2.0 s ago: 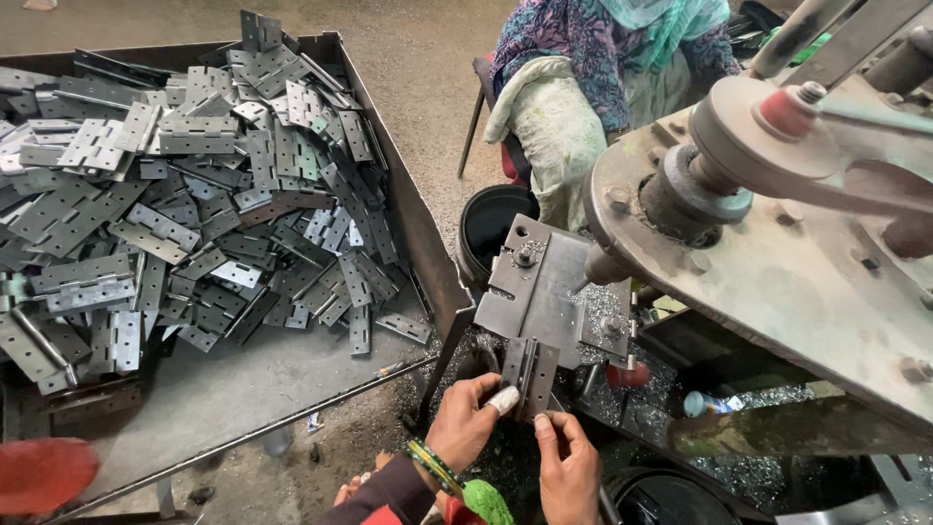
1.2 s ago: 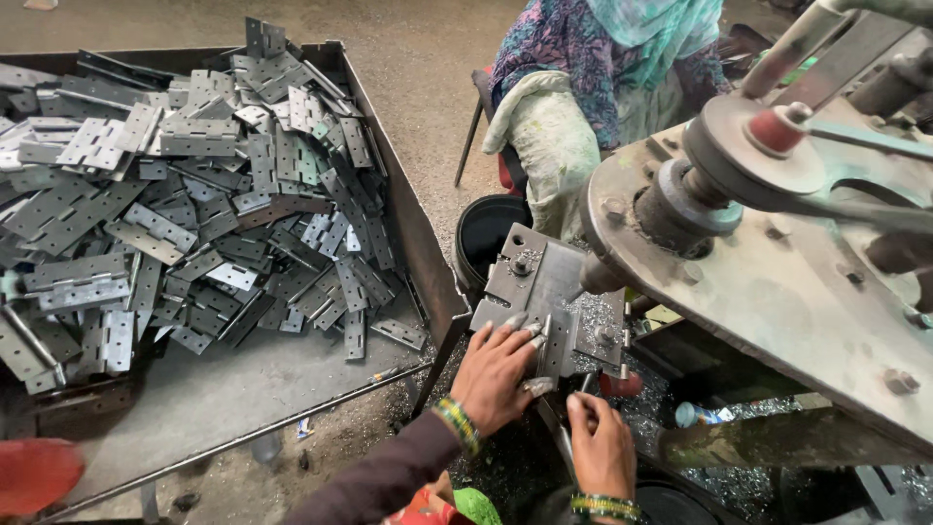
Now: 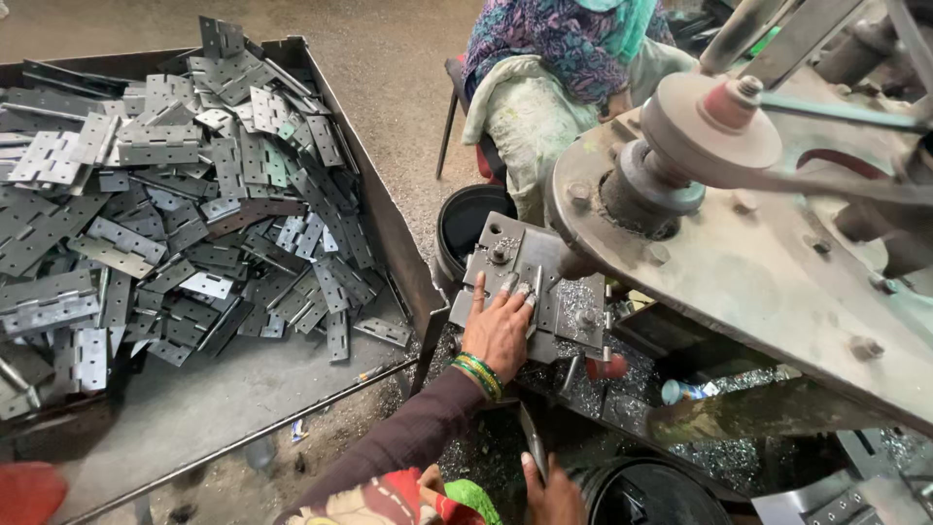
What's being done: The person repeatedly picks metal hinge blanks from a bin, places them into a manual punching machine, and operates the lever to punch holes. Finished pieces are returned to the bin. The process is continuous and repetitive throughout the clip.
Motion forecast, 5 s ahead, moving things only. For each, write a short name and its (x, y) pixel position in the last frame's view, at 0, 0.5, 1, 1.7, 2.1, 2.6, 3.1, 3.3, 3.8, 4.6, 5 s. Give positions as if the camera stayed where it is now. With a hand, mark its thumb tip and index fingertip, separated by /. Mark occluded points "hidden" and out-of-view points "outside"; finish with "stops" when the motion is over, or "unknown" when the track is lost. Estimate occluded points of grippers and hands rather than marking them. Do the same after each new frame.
steel butt hinge: (534, 296) (531, 294) (530, 294) (534, 279) (535, 279) (535, 270) (535, 260) (537, 259) (532, 358) (528, 320) (532, 315)
left hand: (514, 333)/(525, 301) (513, 326)/(520, 303) (509, 324)/(519, 298) (519, 305)/(523, 288) (519, 307)/(525, 280) (519, 305)/(525, 284) (527, 289)/(533, 269) (521, 285)/(531, 261) (503, 374)/(520, 353) (534, 356)/(531, 314) (530, 356)/(524, 312)
right hand: (532, 450)/(557, 454) (531, 453)/(545, 469) (529, 456)/(543, 465) (532, 448)/(553, 454) (533, 447)/(547, 459) (531, 450)/(544, 461) (525, 451)/(551, 456) (531, 457)/(544, 470) (543, 445)/(558, 458) (539, 445)/(553, 456) (538, 446)/(550, 452)

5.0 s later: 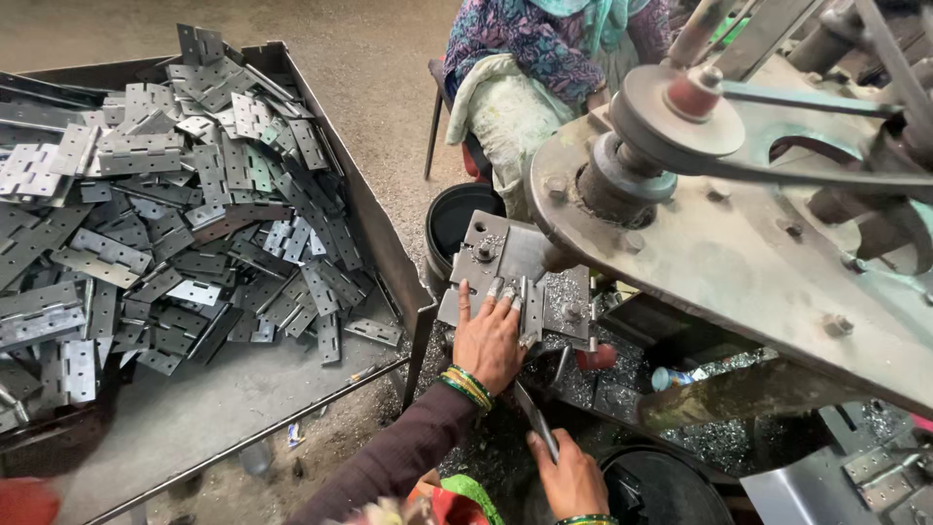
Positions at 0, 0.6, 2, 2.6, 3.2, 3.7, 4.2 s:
steel butt hinge: (522, 309) (521, 306) (527, 271) (528, 265) (527, 278) (530, 259) (528, 244)
metal machine lever: (538, 423) (536, 421) (525, 435) (530, 433) (540, 418) (524, 439) (541, 426)
left hand: (522, 350)/(514, 307) (516, 354)/(515, 308) (514, 307)/(519, 273) (513, 301)/(514, 277) (511, 309)/(517, 294) (511, 289)/(514, 279) (520, 305)/(518, 267)

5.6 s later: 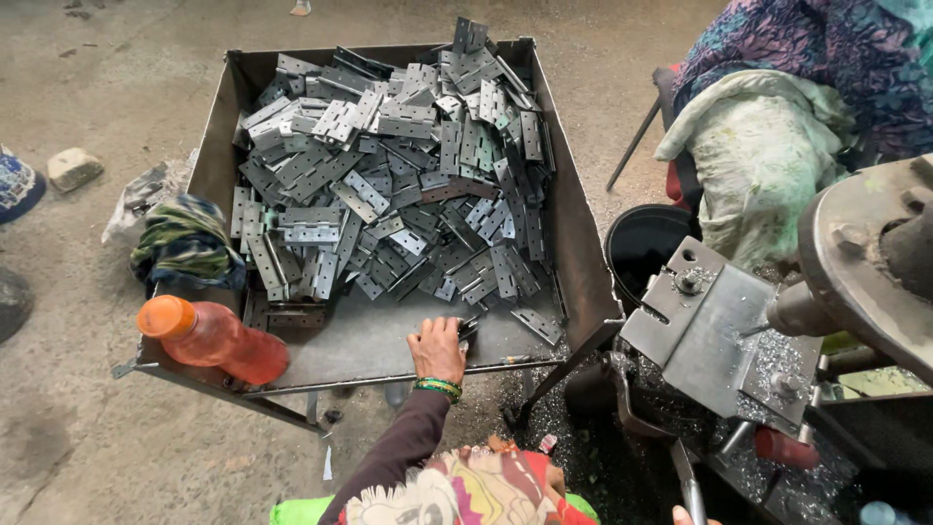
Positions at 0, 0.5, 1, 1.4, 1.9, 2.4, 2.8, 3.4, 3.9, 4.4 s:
steel butt hinge: (462, 330) (460, 310) (455, 340) (457, 324) (453, 324) (519, 313) (709, 360) (703, 369) (705, 363) (701, 359)
metal machine lever: hidden (688, 487) (686, 484) (688, 485) (689, 486) (672, 495) (669, 497) (658, 495) (674, 489) (667, 490)
left hand: (459, 347)/(456, 323) (452, 327)/(450, 303) (441, 339)/(449, 325) (458, 330)/(448, 320) (458, 330)/(443, 308) (500, 323)/(503, 298) (691, 428)/(714, 389) (659, 386)/(691, 358) (674, 394)/(692, 356) (662, 388)/(680, 360)

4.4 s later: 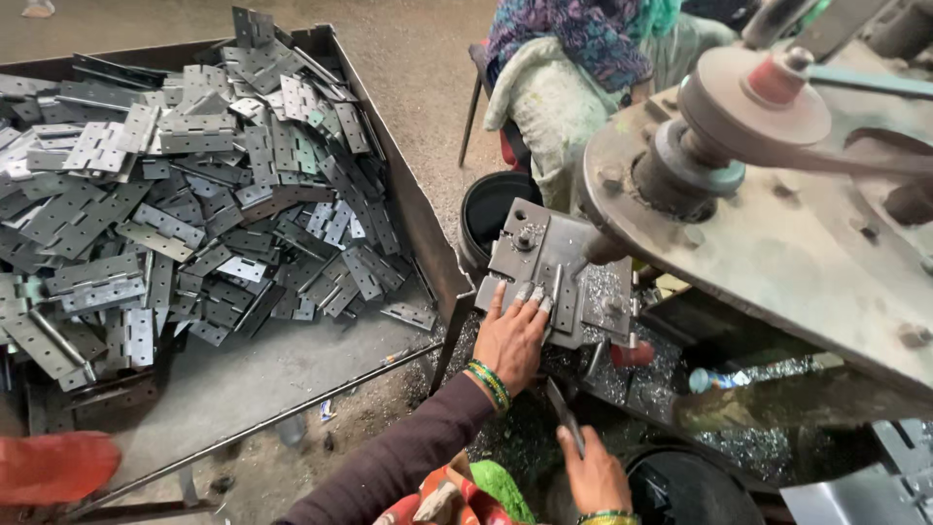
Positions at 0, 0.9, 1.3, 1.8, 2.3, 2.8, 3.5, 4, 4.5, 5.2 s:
steel butt hinge: (554, 300) (558, 282) (559, 273) (561, 260) (556, 244) (559, 308) (554, 309) (554, 296) (553, 287) (560, 265)
metal machine lever: (566, 417) (555, 426) (567, 412) (554, 424) (549, 429) (564, 413) stops
left hand: (534, 335)/(542, 306) (540, 309)/(546, 290) (540, 300)/(546, 283) (545, 288)/(552, 265) (548, 280)/(552, 258) (547, 351)/(547, 305) (562, 358)/(562, 327) (547, 335)/(541, 297) (541, 324)/(543, 292) (547, 297)/(548, 281)

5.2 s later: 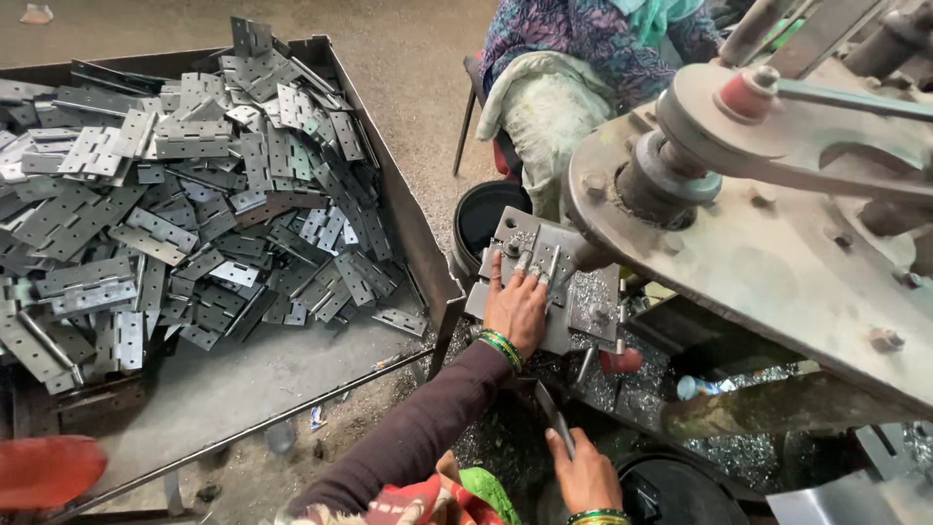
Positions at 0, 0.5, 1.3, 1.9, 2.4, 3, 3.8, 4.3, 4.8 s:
steel butt hinge: hidden hidden hidden hidden hidden hidden (354, 339) (364, 327) (474, 322)
steel butt hinge: hidden hidden hidden hidden hidden hidden (377, 314) (393, 325) (348, 334)
metal machine lever: (555, 419) (556, 421) (560, 416) (541, 436) (562, 423) (571, 417) (568, 418) (570, 421) (559, 429)
left hand: (537, 305)/(538, 288) (539, 293)/(539, 281) (537, 301)/(537, 295) (539, 295)/(541, 285) (544, 315)/(544, 277) (388, 280)/(351, 247) (365, 333)/(339, 296) (385, 332)/(373, 301) (466, 341)/(477, 321)
right hand: (544, 442)/(557, 451) (545, 444)/(558, 454) (559, 428)/(572, 444) (539, 448)/(554, 441) (562, 442)/(573, 448) (563, 428)/(575, 431) (559, 435)/(574, 442) (559, 437)/(573, 440) (555, 452)/(568, 461)

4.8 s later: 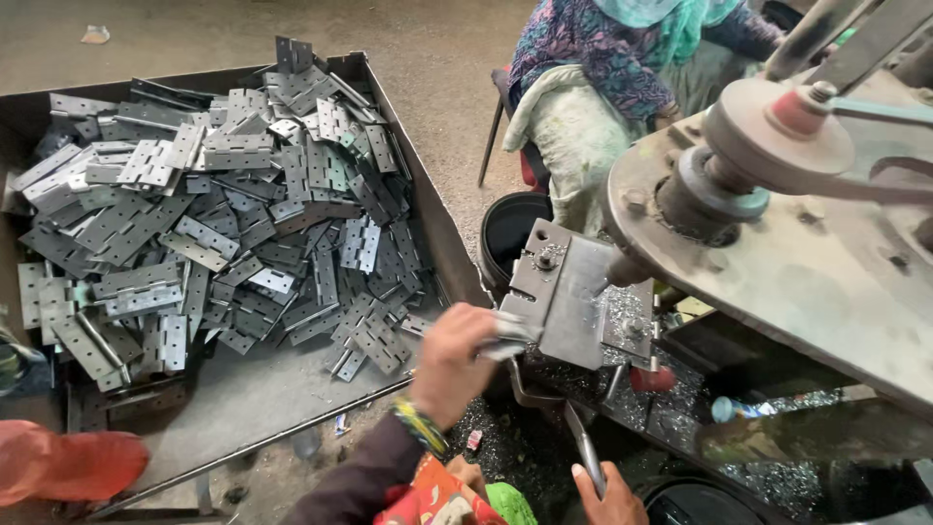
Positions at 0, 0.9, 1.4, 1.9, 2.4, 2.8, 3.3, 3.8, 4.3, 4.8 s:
steel butt hinge: (504, 334) (575, 318) (572, 320) (573, 306) (575, 295) (578, 286) (580, 266) (578, 311) (586, 323) (575, 332)
metal machine lever: (585, 446) (568, 445) (567, 445) (577, 439) (577, 439) (565, 451) (561, 451) (578, 437) stops
left hand: (496, 352)/(508, 333) (568, 354)/(567, 309) (568, 360)/(566, 314) (560, 338)/(564, 307) (558, 326)/(565, 296) (563, 314)/(571, 282) (564, 298)/(571, 278) (575, 355)/(566, 305) (578, 343)/(573, 318) (569, 365)/(575, 317)
right hand: (581, 470)/(594, 480) (572, 459)/(597, 455) (575, 468)/(588, 462) (568, 463)/(582, 469) (568, 467)/(581, 461) (573, 459)/(583, 472) (568, 463)/(579, 473) (580, 456)/(588, 467) (578, 451)/(588, 474) (574, 454)/(587, 466)

